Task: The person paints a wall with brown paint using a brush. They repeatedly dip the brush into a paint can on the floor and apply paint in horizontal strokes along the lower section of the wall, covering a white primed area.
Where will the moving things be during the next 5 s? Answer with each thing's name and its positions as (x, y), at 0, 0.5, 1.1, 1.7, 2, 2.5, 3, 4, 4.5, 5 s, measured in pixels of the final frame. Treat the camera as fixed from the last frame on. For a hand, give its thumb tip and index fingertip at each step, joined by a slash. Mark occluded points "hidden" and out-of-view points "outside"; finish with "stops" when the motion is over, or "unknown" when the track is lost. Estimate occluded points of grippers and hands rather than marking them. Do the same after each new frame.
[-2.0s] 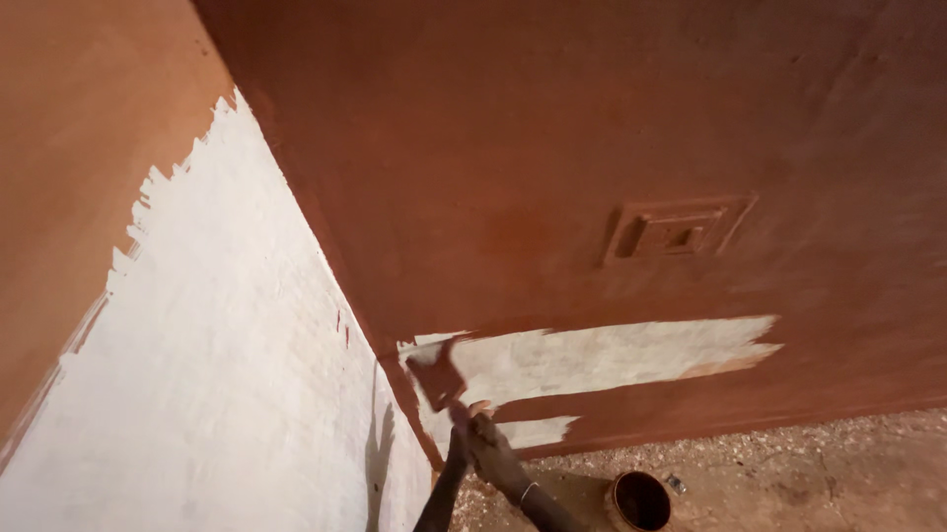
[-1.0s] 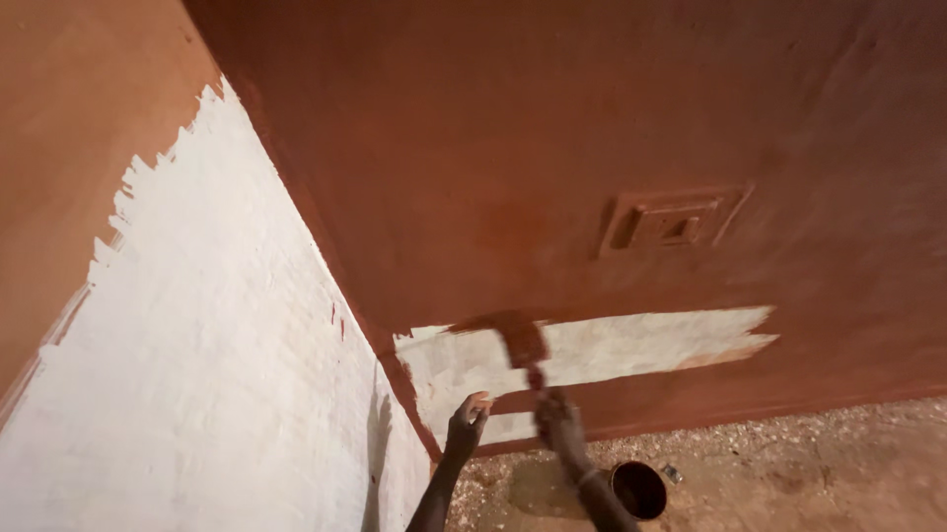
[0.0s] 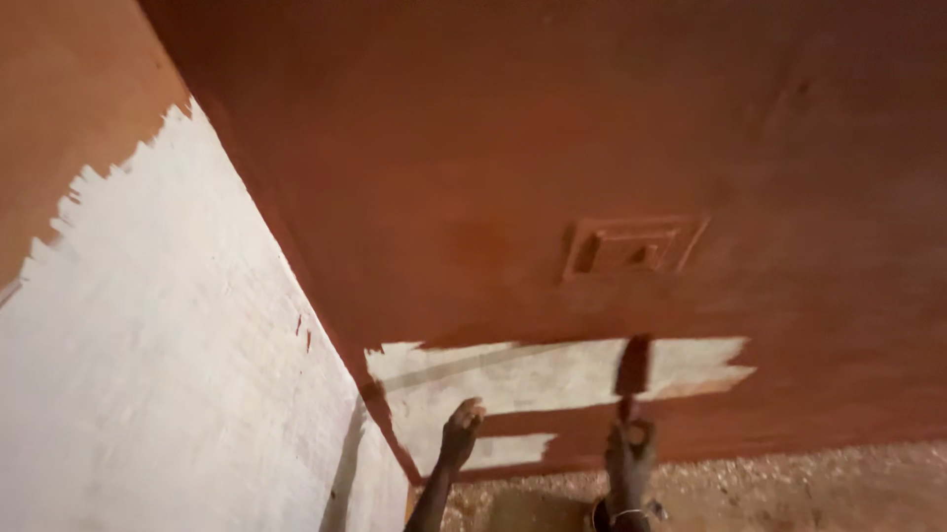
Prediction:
paint brush: (629, 389) (519, 375) (419, 408) (587, 394) (513, 392) (632, 377) (684, 383) (697, 394) (772, 373) (628, 393)
left hand: (486, 405)/(482, 391) (478, 406)/(477, 392) (438, 428)/(436, 410) (475, 413)/(474, 399) (525, 407)/(525, 394) (541, 410)/(541, 401) (548, 407)/(546, 398) (584, 402)/(586, 397) (635, 402)/(627, 397) (643, 409)/(636, 404)
right hand: (609, 420)/(616, 413) (531, 412)/(534, 398) (427, 449)/(433, 431) (578, 427)/(582, 421) (534, 425)/(535, 404) (635, 405)/(633, 411) (690, 420)/(693, 410) (694, 431)/(692, 429) (781, 406)/(780, 398) (672, 432)/(667, 428)

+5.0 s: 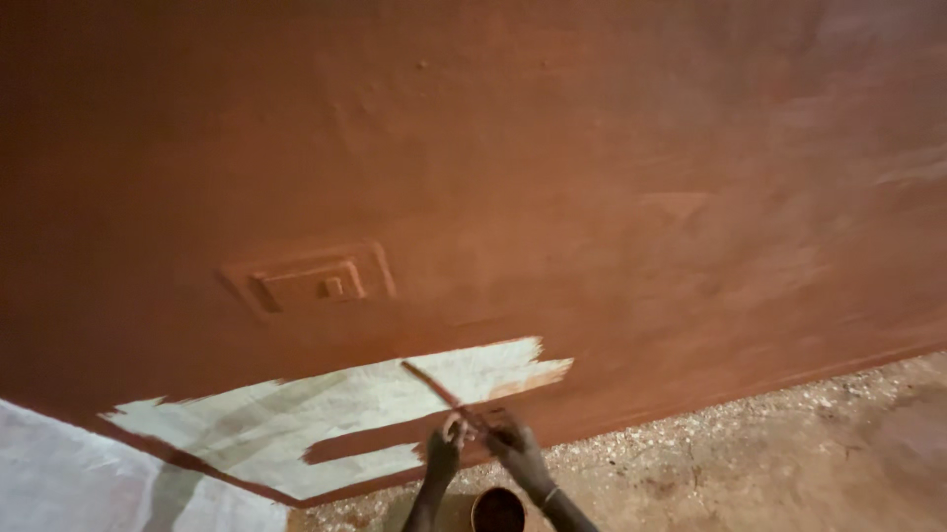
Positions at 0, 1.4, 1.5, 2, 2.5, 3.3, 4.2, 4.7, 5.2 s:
paint brush: (450, 399) outside outside outside (521, 458) (550, 469) (563, 467) (553, 507) (454, 520)
left hand: (467, 413)/(469, 406) outside outside outside (509, 510)/(496, 484) (513, 526)/(515, 489) (509, 522)/(510, 491) outside outside
right hand: (491, 434)/(490, 430) outside outside outside (532, 466)/(530, 461) (575, 481)/(561, 472) (590, 476)/(592, 481) outside outside

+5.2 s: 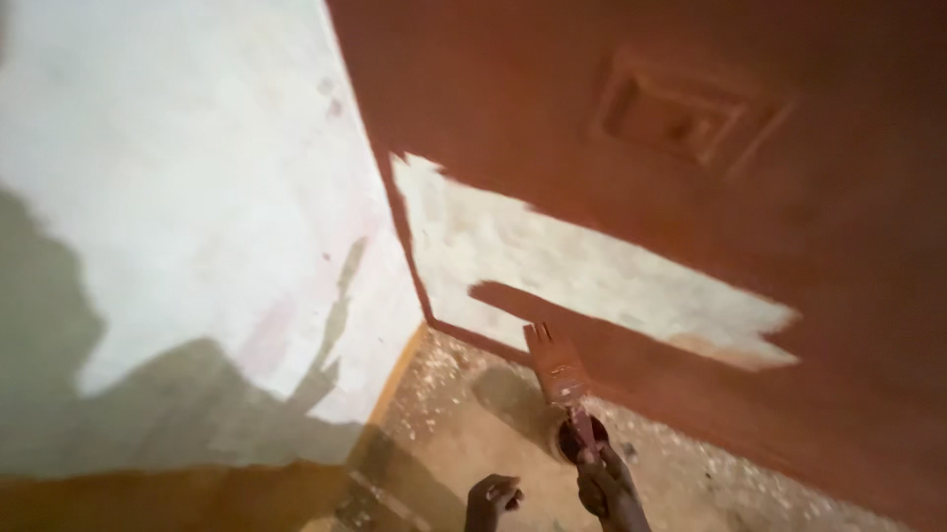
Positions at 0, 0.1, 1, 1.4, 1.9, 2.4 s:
paint brush: (567, 393) (556, 383) (428, 294) (385, 272) (404, 262) (357, 251)
left hand: (520, 475)/(524, 472) (487, 447)/(492, 453) (389, 332)/(391, 322) (389, 326)/(391, 286) (391, 321)/(391, 285) (387, 317)/(384, 286)
right hand: (586, 454)/(585, 455) (566, 443)/(565, 440) (436, 342)/(430, 361) (380, 316)/(382, 321) (388, 295)/(389, 302) (351, 284)/(355, 286)

